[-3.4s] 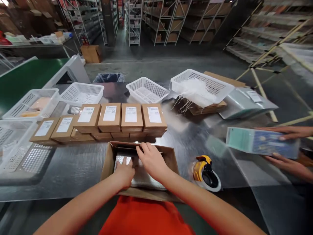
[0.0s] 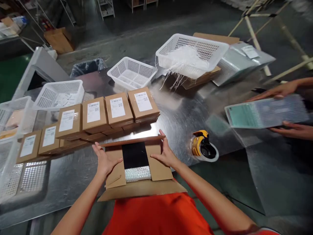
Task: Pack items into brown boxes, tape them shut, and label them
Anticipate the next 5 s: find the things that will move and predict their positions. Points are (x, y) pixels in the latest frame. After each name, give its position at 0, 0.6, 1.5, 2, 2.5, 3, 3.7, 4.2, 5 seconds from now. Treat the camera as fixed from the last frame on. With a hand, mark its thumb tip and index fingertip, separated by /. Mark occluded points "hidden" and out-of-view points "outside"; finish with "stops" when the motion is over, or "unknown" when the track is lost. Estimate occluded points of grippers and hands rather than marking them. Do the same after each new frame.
brown cardboard box with goods: (138, 168) (137, 163) (135, 164) (132, 165) (135, 170) (135, 166) (133, 165) (133, 165) (142, 166)
yellow tape dispenser: (204, 146) (204, 146) (204, 146) (204, 146) (204, 146) (163, 157) (164, 165) (159, 165) (145, 164)
left hand: (121, 156)/(98, 141) (123, 185)/(127, 160) (116, 161)/(104, 149) (117, 161)/(111, 156) (119, 165)/(113, 160) (120, 163)/(115, 159) (131, 159)/(135, 161) (127, 157)/(126, 163) (111, 161)/(113, 164)
right hand: (150, 153)/(159, 132) (158, 153)/(159, 154) (152, 158)/(162, 138) (151, 159)/(159, 138) (195, 148)/(199, 148) (179, 153)/(175, 159) (170, 160)/(175, 166) (160, 161)/(171, 167) (129, 161)/(145, 165)

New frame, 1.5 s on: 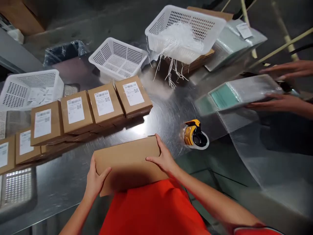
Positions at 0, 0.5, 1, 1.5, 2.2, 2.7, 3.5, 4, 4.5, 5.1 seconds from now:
brown cardboard box with goods: (129, 166) (126, 166) (129, 169) (129, 167) (126, 172) (126, 172) (137, 163) (138, 163) (136, 164) (134, 166)
yellow tape dispenser: (195, 135) (195, 135) (197, 135) (158, 156) (157, 165) (152, 166) (134, 167) (138, 164) (130, 167) (173, 160)
left hand: (108, 165)/(94, 152) (110, 164)/(103, 158) (112, 168)/(105, 162) (113, 167)/(107, 161) (122, 166)/(128, 165) (118, 164)/(118, 169) (104, 161)/(106, 163) (105, 167)/(106, 161) unknown
right hand: (146, 157)/(155, 133) (146, 158)/(152, 133) (188, 139)/(191, 138) (175, 154)/(170, 158) (165, 164)/(171, 166) (155, 166)/(167, 167) (121, 168)/(139, 169) (127, 166)/(142, 169) (121, 167)/(138, 167) (170, 158)/(184, 161)

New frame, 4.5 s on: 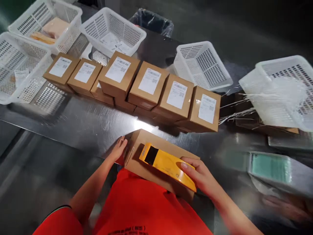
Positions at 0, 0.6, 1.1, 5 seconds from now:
yellow tape dispenser: (167, 166) (223, 199) (235, 203) hidden
right hand: (179, 163)/(186, 175) (232, 196)/(234, 207) (245, 201)/(247, 209) unknown

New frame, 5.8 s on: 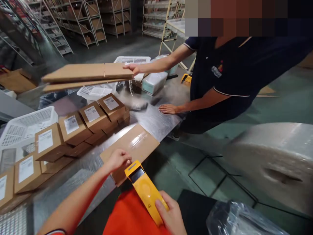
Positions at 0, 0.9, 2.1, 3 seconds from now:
brown cardboard box with goods: (130, 151) (131, 155) (125, 143) (134, 155)
yellow tape dispenser: (146, 191) (143, 167) (153, 175) hidden
right hand: (156, 198)/(154, 205) (150, 166)/(152, 178) (157, 176)/(158, 184) unknown

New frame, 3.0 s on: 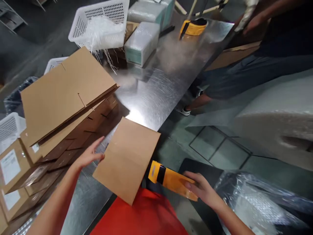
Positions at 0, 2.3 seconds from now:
left hand: (106, 154)/(107, 138) (115, 127)/(115, 130)

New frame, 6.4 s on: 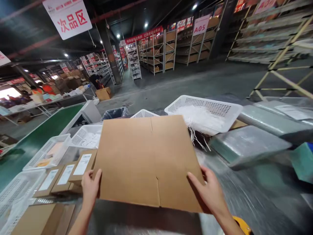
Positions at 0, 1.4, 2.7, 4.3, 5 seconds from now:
yellow tape dispenser: (242, 227) (242, 227) (242, 227) outside outside
folding brown cardboard carton: (149, 162) outside outside outside outside
left hand: (98, 170)/(93, 173) outside outside outside outside
right hand: (189, 173)/(194, 168) outside/(136, 216) outside outside outside

